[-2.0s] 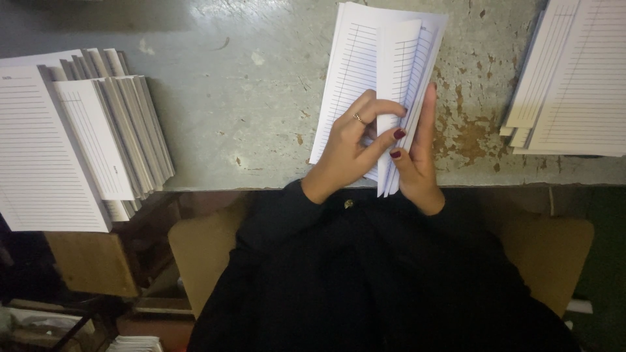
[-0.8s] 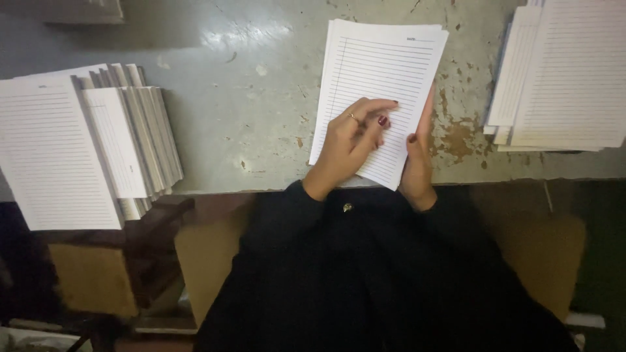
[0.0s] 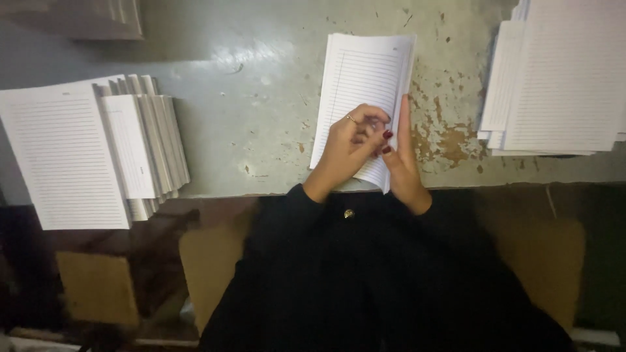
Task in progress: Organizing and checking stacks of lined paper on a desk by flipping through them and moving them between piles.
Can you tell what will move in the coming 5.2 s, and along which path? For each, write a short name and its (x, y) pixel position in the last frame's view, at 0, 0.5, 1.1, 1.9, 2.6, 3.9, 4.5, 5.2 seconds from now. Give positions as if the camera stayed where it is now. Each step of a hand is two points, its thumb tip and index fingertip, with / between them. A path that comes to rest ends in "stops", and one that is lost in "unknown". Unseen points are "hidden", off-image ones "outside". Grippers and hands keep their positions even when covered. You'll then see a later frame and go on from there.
thin batch of lined paper: (364, 103) (367, 99) (381, 100) (384, 103) (380, 102) stops
left hand: (388, 132)/(388, 120) (387, 130)/(388, 116) (373, 119)/(386, 99) (379, 122)/(375, 83) (391, 130)/(392, 110) (384, 126)/(381, 126) (374, 125)/(392, 118) (393, 132)/(389, 119)

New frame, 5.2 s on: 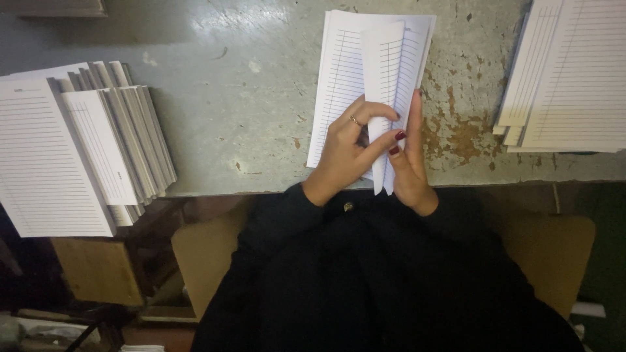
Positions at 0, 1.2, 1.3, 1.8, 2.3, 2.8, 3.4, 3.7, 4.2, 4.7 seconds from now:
left hand: (399, 133)/(395, 118) (402, 130)/(397, 117) (402, 131)/(397, 117) (376, 122)/(373, 76) (404, 129)/(398, 116) (400, 129)/(398, 115) (383, 124)/(395, 120) (405, 133)/(399, 119) (402, 132)/(398, 119) (387, 128)/(388, 102)

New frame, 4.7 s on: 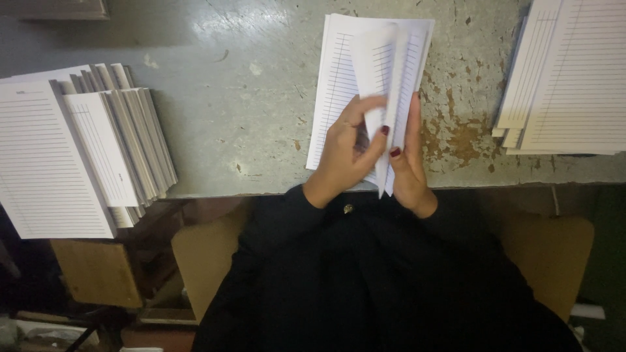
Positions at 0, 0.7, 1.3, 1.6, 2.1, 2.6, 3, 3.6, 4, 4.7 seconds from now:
left hand: (387, 129)/(388, 104) (403, 133)/(400, 117) (402, 132)/(400, 118) (380, 128)/(380, 85) (403, 135)/(398, 121) (404, 134)/(399, 121) (400, 133)/(398, 121) (406, 136)/(402, 119) (404, 134)/(400, 119) (377, 128)/(380, 118)
right hand: (390, 143)/(416, 90) (392, 145)/(417, 96) (396, 145)/(420, 98) (389, 145)/(415, 93) (392, 146)/(415, 96) (394, 146)/(417, 97) (396, 146)/(420, 98) (393, 147)/(416, 97) (396, 147)/(419, 98) (411, 148)/(420, 105)

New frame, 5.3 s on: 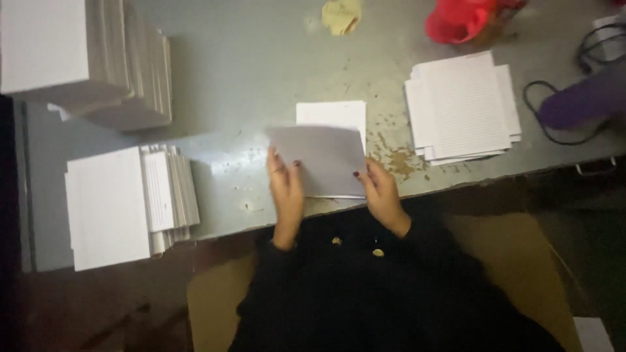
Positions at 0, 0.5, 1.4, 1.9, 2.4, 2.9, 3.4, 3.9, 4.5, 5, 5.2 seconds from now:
thin batch of lined paper: (318, 161) (317, 148) (472, 103) (457, 114) stops
stack of lined paper: (332, 122) (332, 122) (332, 122) (332, 122) (341, 180) (342, 168) (345, 167) (331, 157) (328, 155) (330, 150) (333, 149)
left hand: (296, 165)/(272, 146) (295, 178)/(293, 166) (339, 167)/(333, 150) (337, 165)/(333, 148) (343, 197)/(346, 178) (329, 187)/(335, 167) (340, 185)/(335, 162) (344, 168)/(347, 158) (334, 154)/(339, 149) (340, 157)/(339, 149) (343, 159)/(341, 147)
right hand: (357, 172)/(354, 159) (354, 175)/(354, 176) (459, 125)/(470, 121) (467, 148)/(449, 147) (368, 206)/(366, 211) (349, 182)/(366, 151) (358, 179)/(371, 154) (353, 173)/(359, 144) (343, 165)/(352, 134) (335, 171)/(353, 136) (340, 176)/(357, 140)

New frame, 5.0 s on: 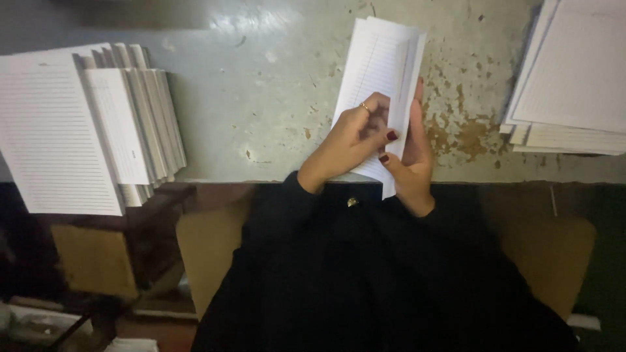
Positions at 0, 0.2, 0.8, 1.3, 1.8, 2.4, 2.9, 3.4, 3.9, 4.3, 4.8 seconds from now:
left hand: (395, 135)/(396, 116) (397, 136)/(399, 113) (400, 136)/(402, 112) (391, 119)/(402, 100) (401, 132)/(401, 100) (381, 115)/(375, 70) (400, 133)/(403, 96) (396, 130)/(402, 97) (397, 131)/(405, 100) (402, 135)/(404, 101) (380, 121)/(404, 97)
right hand: (380, 150)/(422, 96) (384, 153)/(425, 101) (389, 154)/(427, 101) (392, 153)/(427, 101) stops

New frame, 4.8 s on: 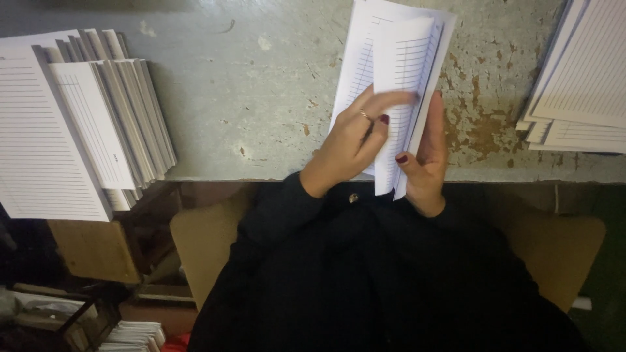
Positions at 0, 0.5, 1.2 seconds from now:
left hand: (385, 119)/(413, 92) (410, 134)/(416, 100) (385, 122)/(410, 96)

